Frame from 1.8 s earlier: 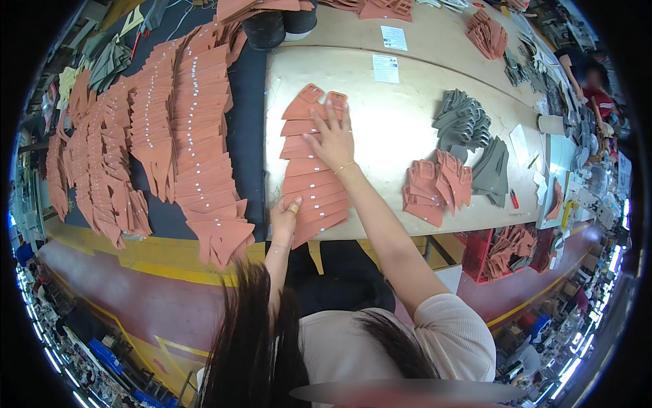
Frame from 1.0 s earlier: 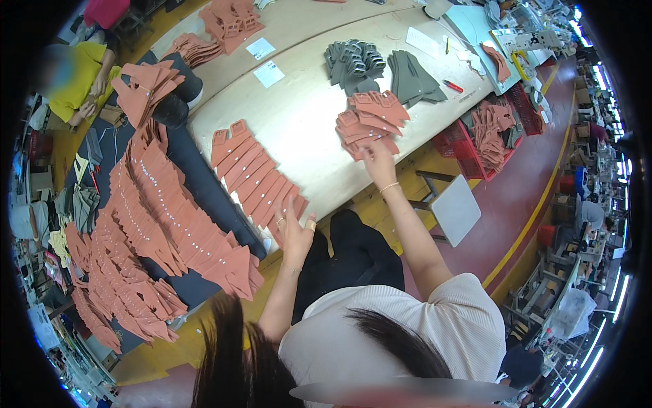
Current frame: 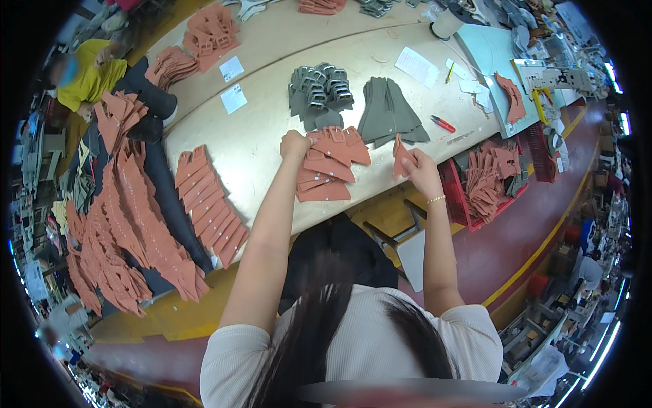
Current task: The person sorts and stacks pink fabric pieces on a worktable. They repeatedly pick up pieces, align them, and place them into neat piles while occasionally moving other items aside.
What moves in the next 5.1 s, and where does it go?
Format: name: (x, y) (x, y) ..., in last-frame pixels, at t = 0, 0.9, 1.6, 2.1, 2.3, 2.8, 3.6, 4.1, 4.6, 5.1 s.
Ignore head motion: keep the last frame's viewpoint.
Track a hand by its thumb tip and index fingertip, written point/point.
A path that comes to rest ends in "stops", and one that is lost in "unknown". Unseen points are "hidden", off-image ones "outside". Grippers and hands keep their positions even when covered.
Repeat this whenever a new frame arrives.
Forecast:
pink fabric piece with two buckles: (401, 159) (261, 208) (276, 211) (276, 211) (279, 210) (277, 208) (279, 207) (254, 210) (250, 184) (258, 170)
pink fabric piece with two buckles: (324, 162) (274, 226) (270, 223) stops
left hand: (314, 137)/(301, 139) (268, 226)/(267, 226) (260, 230)/(257, 222) (261, 231)/(260, 224) (263, 231)/(261, 224) (260, 226)/(259, 222) (262, 219)/(265, 220) (244, 213)/(246, 202) (216, 192)/(226, 168) (237, 185)/(238, 174)
right hand: (404, 158)/(405, 158) (283, 197)/(282, 194) (298, 206)/(298, 200) (302, 207)/(302, 200) (302, 202)/(297, 191) (464, 390)/(479, 393) (390, 406)/(435, 407) (404, 399)/(437, 394) (459, 372)/(496, 368) (404, 289)/(420, 253)

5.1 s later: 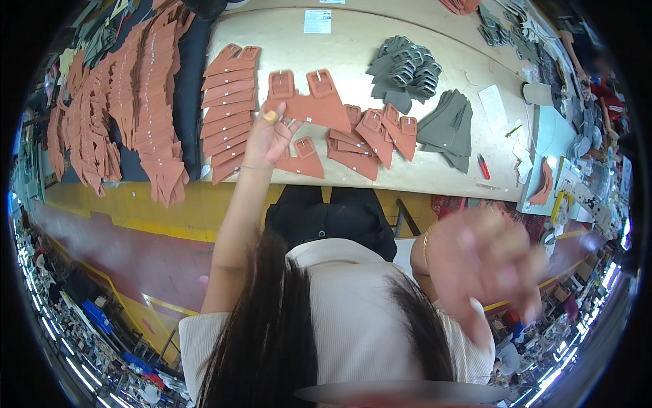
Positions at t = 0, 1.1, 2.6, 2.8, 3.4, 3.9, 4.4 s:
pink fabric piece with two buckles: (309, 105) (349, 116) (308, 114) (272, 64) (241, 19) stops
pink fabric piece with two buckles: (402, 133) (402, 133) (402, 133) (402, 133) (397, 133) (401, 128) (418, 134)
pink fabric piece with two buckles: (376, 137) (376, 137) (376, 137) (376, 137) (376, 137) (378, 138) (340, 117)
left hand: (278, 108)/(283, 97) (350, 157)/(359, 149) (294, 103)/(302, 98) (255, 51)/(261, 41) (279, 106)/(288, 106) (355, 128)/(351, 131) (310, 120)/(304, 117)
right hand: (483, 335)/(516, 318) (396, 110)/(355, 95) (393, 126)/(368, 120) (410, 131)/(388, 123) (413, 150)/(415, 148) (414, 139)/(416, 141) (435, 136)/(437, 137)

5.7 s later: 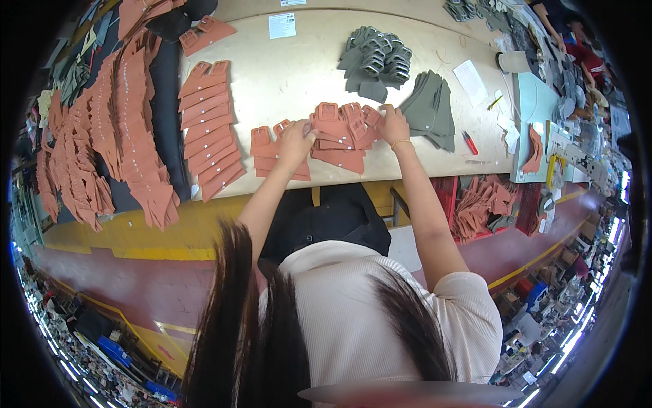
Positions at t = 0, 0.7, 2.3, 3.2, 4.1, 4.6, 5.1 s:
pink fabric piece with two buckles: (365, 124) (399, 120) (273, 114) (267, 125) stops
pink fabric piece with two buckles: (332, 124) (347, 123) (271, 139) stops
pair of pink fabric pieces: hidden hidden (344, 121) (341, 120) (278, 93) (269, 106) (268, 109)
left hand: (316, 131)/(309, 123) (327, 120)/(322, 108) (259, 112)/(261, 105) (308, 124)/(305, 117) (257, 98)/(254, 94) (252, 119)/(249, 113) (287, 141)/(289, 138)
right hand: (380, 123)/(383, 109) (406, 117)/(412, 119) (371, 126)/(375, 121) (357, 125)/(366, 119) (297, 88)/(303, 78) (285, 96)/(292, 91) (354, 127)/(362, 113)

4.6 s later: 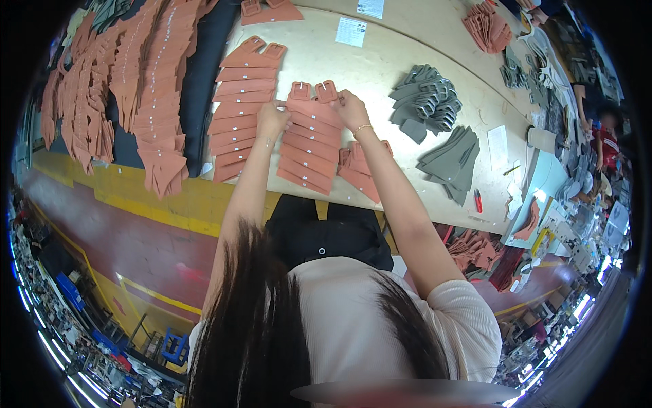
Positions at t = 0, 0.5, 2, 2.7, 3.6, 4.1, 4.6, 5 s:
pink fabric piece with two buckles: (365, 156) (373, 162) (396, 115) (316, 90) stops
pink fabric piece with two buckles: hidden (354, 166) (322, 96) (316, 102) stops
pink fabric piece with two buckles: (360, 181) (360, 181) (360, 181) (360, 181) (388, 143) (320, 74) stops
left hand: (287, 114)/(286, 106) (317, 150)/(320, 147) (298, 92)/(297, 86) (290, 132)/(282, 122) (289, 190)/(284, 176) (280, 212)/(269, 200) (238, 216)/(234, 202) (229, 216)/(227, 205)
right hand: (329, 103)/(336, 99) (383, 155)/(394, 143) (408, 119)/(413, 112) (363, 112)/(371, 101) (387, 134)/(388, 130) (336, 76)/(337, 69) (345, 107)/(357, 92) (259, 218)/(258, 207)

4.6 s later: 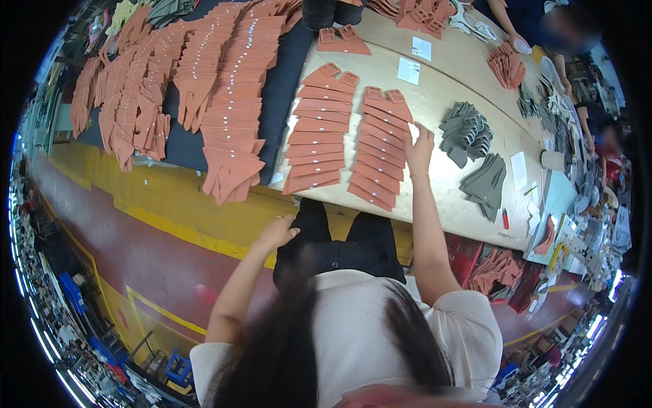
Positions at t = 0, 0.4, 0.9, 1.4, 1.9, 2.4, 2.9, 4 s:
left hand: (299, 230)/(293, 217) (289, 229)/(285, 220) (285, 257)/(284, 242) (242, 194)/(242, 188) (238, 174)/(236, 160) (238, 179)/(240, 166) (240, 184)/(243, 170) (221, 47)/(215, 38)
right hand: (406, 134)/(416, 123) (321, 233)/(319, 223) (334, 245)/(335, 234) (323, 216)/(329, 212) (314, 222)/(324, 219) (314, 223)/(325, 221) (319, 226)/(333, 225) (316, 228)/(330, 233)

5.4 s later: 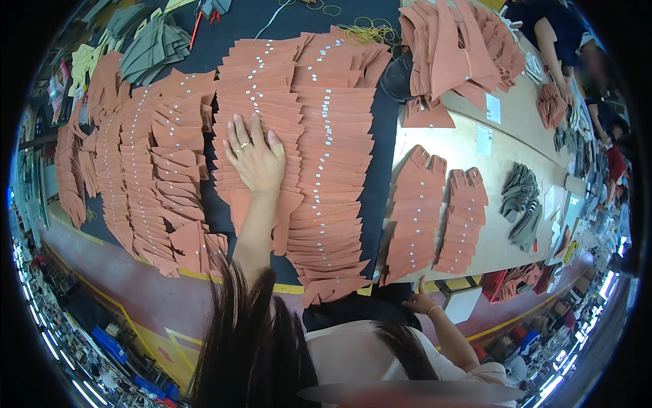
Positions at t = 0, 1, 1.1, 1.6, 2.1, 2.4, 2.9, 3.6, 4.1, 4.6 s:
pink fabric piece with two buckles: (461, 239) (461, 239) (461, 239) (461, 239) (464, 236) (480, 258) (473, 280) (454, 304) (437, 306) (425, 297)
left hand: (270, 133)/(254, 115) (336, 244)/(329, 216) (347, 258)/(345, 232) (343, 266)/(349, 238) (338, 273)/(362, 252) (381, 241)/(383, 231) (386, 229)/(380, 227) (393, 245)/(378, 236) (396, 260)/(382, 256) (355, 292)/(376, 278)
right hand: (402, 304)/(409, 306) (396, 286)/(398, 286) (397, 285)/(398, 284) (453, 246)/(450, 243) (474, 228)/(470, 234) (485, 254)/(480, 263) (476, 280)/(473, 282) (457, 305)/(457, 302) (442, 308)/(443, 303) (433, 297)/(434, 291)

